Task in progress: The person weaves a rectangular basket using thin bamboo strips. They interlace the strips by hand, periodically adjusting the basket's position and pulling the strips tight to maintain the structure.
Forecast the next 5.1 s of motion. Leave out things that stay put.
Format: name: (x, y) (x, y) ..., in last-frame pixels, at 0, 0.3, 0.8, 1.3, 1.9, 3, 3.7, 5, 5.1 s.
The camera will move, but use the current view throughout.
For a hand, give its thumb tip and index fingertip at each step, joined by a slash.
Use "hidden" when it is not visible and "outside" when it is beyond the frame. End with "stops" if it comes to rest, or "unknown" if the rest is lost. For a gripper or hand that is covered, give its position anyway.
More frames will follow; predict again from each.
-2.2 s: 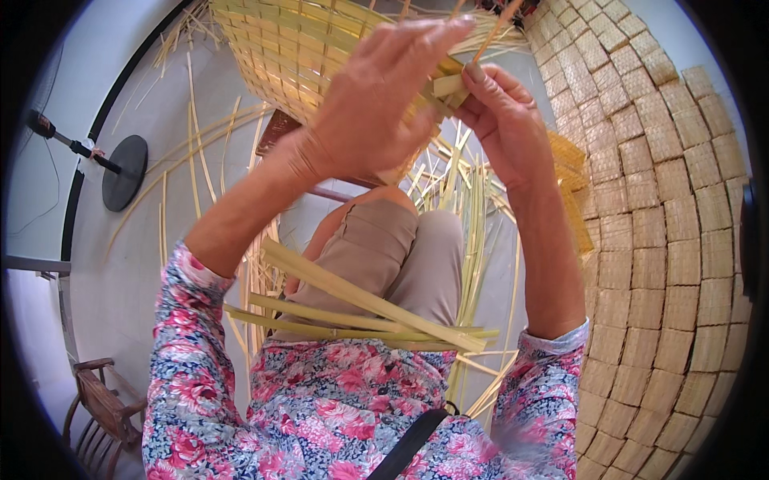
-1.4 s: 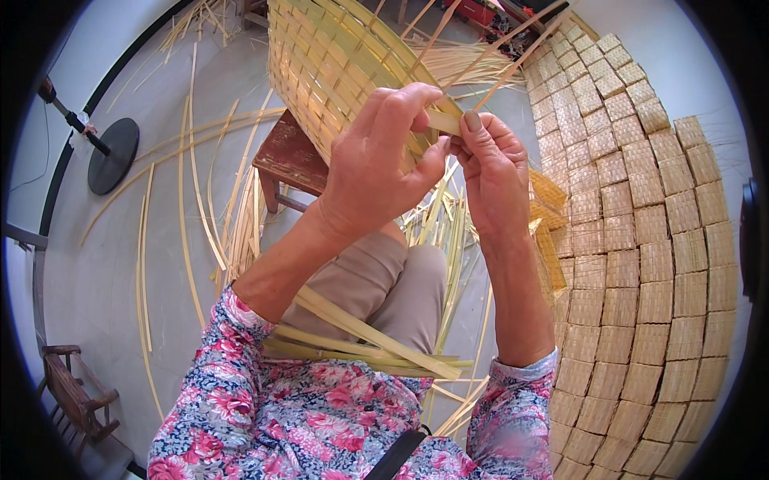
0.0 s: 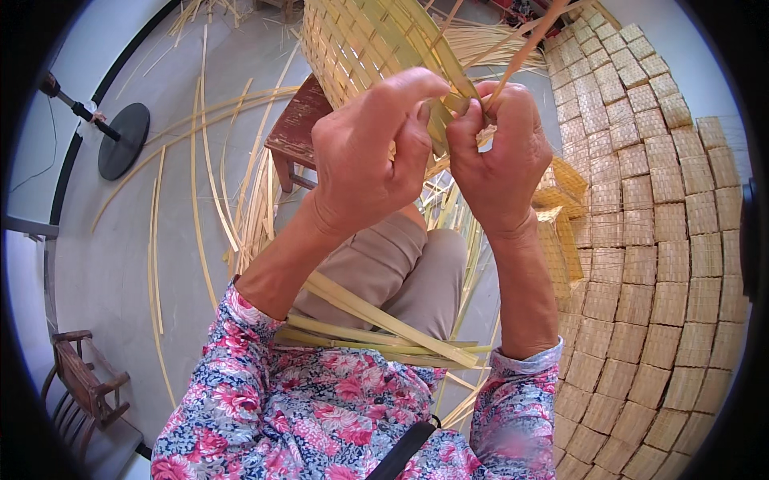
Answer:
woven bamboo basket: (373, 50) (378, 59) (422, 60) (414, 64) (393, 80) (339, 65) (359, 78) (361, 93) (361, 94)
left hand: (421, 110)/(435, 83) (456, 131)/(458, 79) (421, 104)/(441, 61) (273, 15)/(281, 8) (279, 77)/(285, 53) (303, 61)/(328, 51) (275, 34)/(331, 24) (338, 60)/(339, 30) (339, 57)/(340, 27)
right hand: (470, 103)/(485, 109) (475, 107)/(488, 107) (542, 106)/(534, 107) (554, 182)/(546, 179) (326, 40)/(327, 17) (307, 44)/(295, 52) (302, 83)/outside (376, 109)/(367, 1) (378, 109)/(368, 1)

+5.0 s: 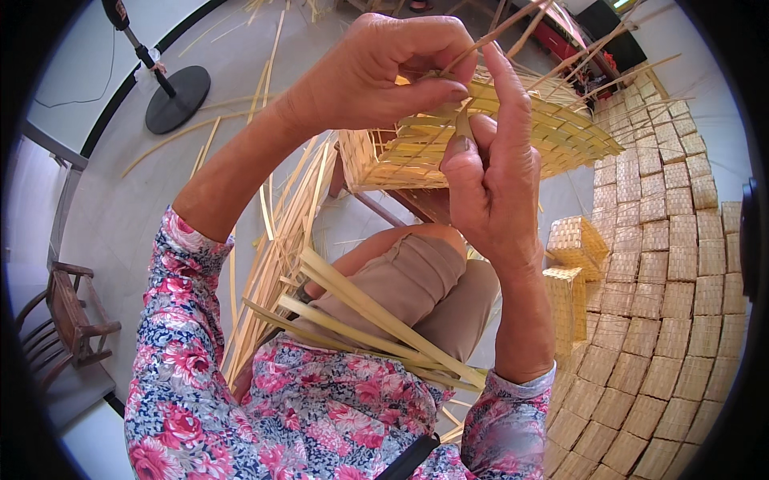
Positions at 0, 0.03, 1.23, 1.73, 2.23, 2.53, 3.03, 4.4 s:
woven bamboo basket: (469, 134) (469, 135) (469, 115) (458, 94) (447, 94) (442, 94) (444, 109) (480, 162)
left hand: (454, 97)/(463, 72) (455, 95)/(466, 70) outside (373, 17)/(382, 26) (391, 13)/(375, 23) (379, 16)/(356, 18) (347, 49)/(332, 52) (336, 8)/outside
right hand: (477, 152)/(495, 57) (478, 152)/(496, 57) (606, 182)/(599, 178) (560, 118)/(577, 81) (533, 85)/(538, 61) (517, 82)/(518, 66) (517, 133)/(526, 101) (589, 217)/(589, 199)

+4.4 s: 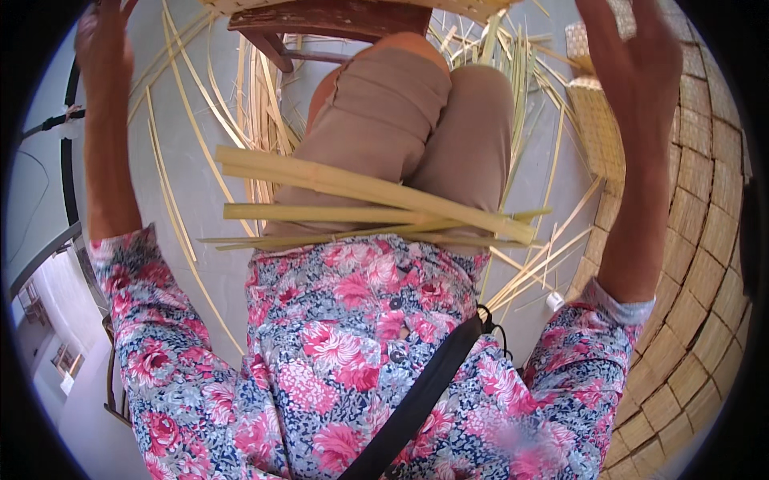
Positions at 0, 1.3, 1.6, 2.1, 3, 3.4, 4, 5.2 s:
woven bamboo basket: (361, 4) (361, 4) (361, 4) (361, 4) (361, 4) (361, 4) outside outside
flat pale bamboo strip: (375, 190) (407, 142) (406, 110) (413, 105) (424, 58) hidden hidden hidden
flat pale bamboo strip: (375, 196) (401, 147) (387, 147) (367, 197) (380, 183) stops
right hand: (581, 27)/(577, 3) (545, 190)/(534, 183) (542, 193)/(532, 175) (541, 196)/(536, 198) (572, 149)/(562, 151) (651, 95)/(642, 80) outside outside

